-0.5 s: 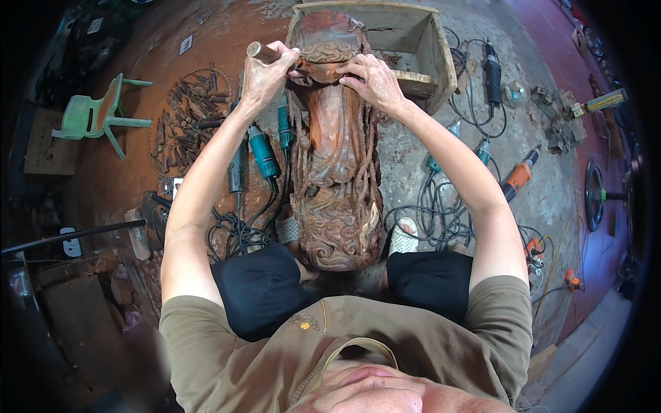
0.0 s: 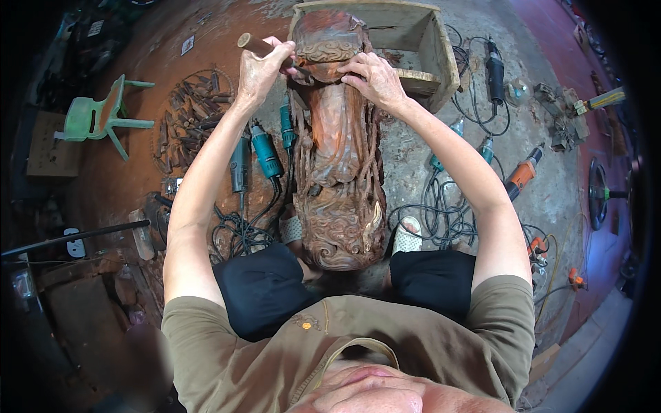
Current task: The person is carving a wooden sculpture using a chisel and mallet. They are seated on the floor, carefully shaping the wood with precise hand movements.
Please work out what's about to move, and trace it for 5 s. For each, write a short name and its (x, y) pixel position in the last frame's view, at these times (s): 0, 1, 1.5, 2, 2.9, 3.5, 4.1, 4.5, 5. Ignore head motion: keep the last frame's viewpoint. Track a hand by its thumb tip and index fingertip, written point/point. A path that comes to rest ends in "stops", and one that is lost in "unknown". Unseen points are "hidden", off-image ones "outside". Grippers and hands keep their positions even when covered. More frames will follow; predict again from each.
wooden-handled chisel: (264, 50) (297, 58) (294, 54) (294, 49) (309, 63) (301, 63) (305, 62) (307, 64) (300, 58)
left hand: (290, 44)/(288, 57) (323, 52)/(311, 64) (320, 56)/(311, 64) (323, 50)/(313, 59) (334, 61)/(325, 65) (323, 67)/(320, 69) (329, 70)/(326, 68) (329, 71)/(326, 69) (327, 64)/(324, 65)
right hand: (345, 80)/(342, 70) (344, 79)/(342, 70) (345, 80)/(341, 69) (345, 79)/(341, 68) (347, 82)/(349, 71) (351, 81)/(355, 70) (352, 80)/(354, 70) (353, 83)/(355, 69) (352, 85)/(349, 63)

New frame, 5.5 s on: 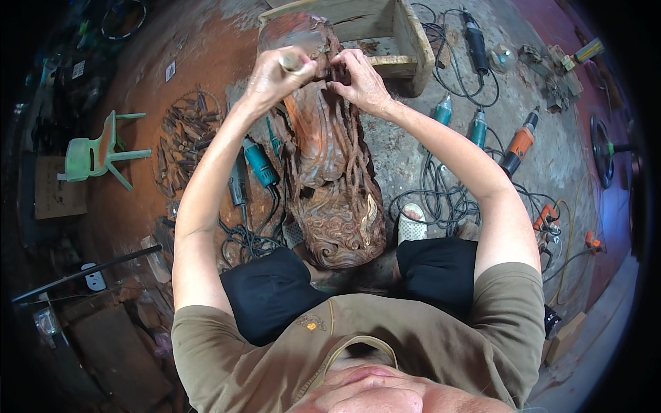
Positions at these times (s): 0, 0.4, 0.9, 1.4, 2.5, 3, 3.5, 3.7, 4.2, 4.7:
wooden-handled chisel: (293, 64) (301, 45) (305, 33) (336, 36) (322, 45) (318, 46) (316, 43) (304, 39) (302, 52) (270, 59)
left hand: (314, 63)/(308, 66) (327, 45)/(312, 50) (330, 36)/(312, 45) (357, 40)/(334, 41) (342, 50)/(324, 57) (341, 53)/(327, 53) (337, 50)/(327, 51) (333, 48)/(321, 53) (330, 55)/(320, 57) (302, 57)/(297, 63)

